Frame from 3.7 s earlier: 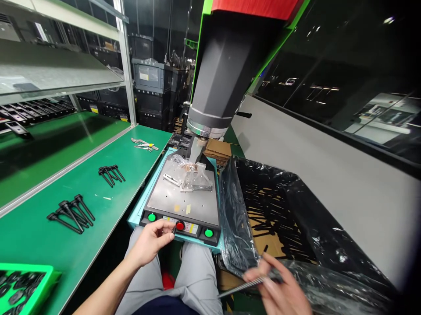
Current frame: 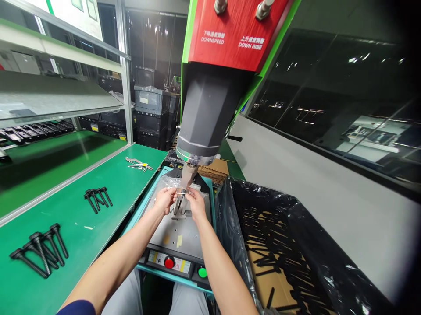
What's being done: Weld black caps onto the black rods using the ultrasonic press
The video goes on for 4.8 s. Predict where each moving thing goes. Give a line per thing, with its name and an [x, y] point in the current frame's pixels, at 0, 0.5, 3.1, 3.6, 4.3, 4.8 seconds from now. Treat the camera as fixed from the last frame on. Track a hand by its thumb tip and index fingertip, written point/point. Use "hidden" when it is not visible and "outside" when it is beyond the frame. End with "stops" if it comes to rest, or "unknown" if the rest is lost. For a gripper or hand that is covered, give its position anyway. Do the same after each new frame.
left hand: [178, 188]/[174, 190] [177, 199]/[174, 201] unknown
right hand: [186, 193]/[187, 189] [193, 203]/[191, 205] unknown

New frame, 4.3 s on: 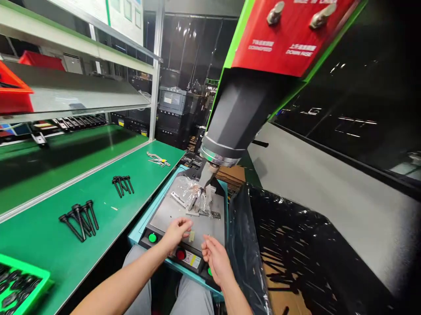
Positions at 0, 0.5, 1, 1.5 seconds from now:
black plastic rod: [193, 201] [197, 203] [201, 204] [191, 260]
clear plastic film: [192, 192] [196, 188] [194, 187] [191, 202]
left hand: [194, 220]/[192, 223] [207, 195]/[204, 197] [201, 195]/[201, 195] [185, 225]/[183, 227]
right hand: [205, 238]/[202, 236] [203, 199]/[206, 188] [202, 191]/[206, 192] [188, 234]/[191, 234]

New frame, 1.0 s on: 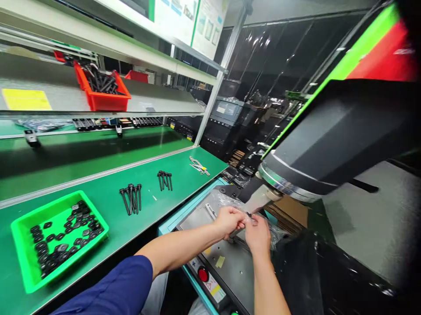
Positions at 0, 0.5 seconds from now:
black plastic rod: [239, 228] [211, 287]
clear plastic film: [236, 207] [230, 221]
left hand: [244, 219]/[245, 219] [217, 243]/[213, 245]
right hand: [246, 215]/[249, 217] [222, 256]/[223, 257]

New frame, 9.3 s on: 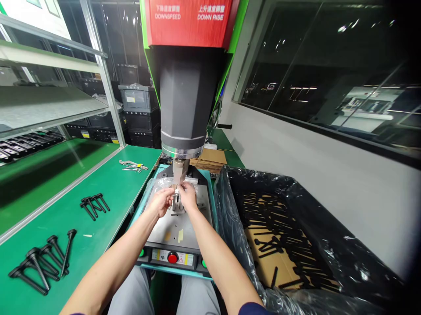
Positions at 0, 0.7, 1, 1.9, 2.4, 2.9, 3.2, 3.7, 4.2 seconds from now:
black plastic rod: [178, 199] [175, 200] [175, 200] [175, 200] [175, 200] [175, 200] [175, 200] [177, 200] [177, 259]
small black cap: [179, 187] [178, 188] [178, 188] hidden hidden hidden hidden [178, 188] [177, 237]
clear plastic film: [171, 186] [174, 190] [175, 192] [175, 192] [175, 192] [175, 192] [175, 192] [169, 191] [171, 197]
left hand: [175, 190]/[171, 191] [181, 194]/[176, 197] [177, 216]/[174, 218] [139, 253]/[133, 240] [138, 251]/[132, 241] [176, 225]/[169, 204] [182, 210]/[175, 194] [180, 202]/[176, 189] [173, 217]/[170, 203]
right hand: [178, 186]/[178, 185] [185, 207]/[188, 200] [198, 226]/[199, 220] [209, 264]/[220, 249] [212, 263]/[219, 249] [191, 219]/[192, 213] [186, 203]/[187, 197] [178, 188]/[177, 188] [176, 236]/[180, 234]

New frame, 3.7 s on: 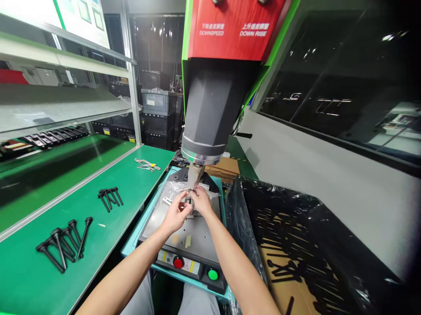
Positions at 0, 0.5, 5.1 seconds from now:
black plastic rod: [189, 203] [187, 263] [113, 200]
small black cap: [191, 192] [191, 240] [113, 191]
left hand: [193, 206]/[189, 192] [184, 219]/[182, 205] unknown
right hand: [191, 191]/[189, 191] [186, 239]/[189, 238] unknown

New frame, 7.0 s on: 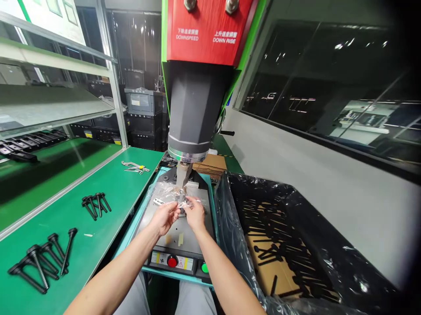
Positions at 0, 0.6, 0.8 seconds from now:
small black cap: [185, 202] [183, 189] [182, 189]
right hand: [184, 203]/[184, 198] [179, 191]/[181, 187] [179, 190]/[180, 188]

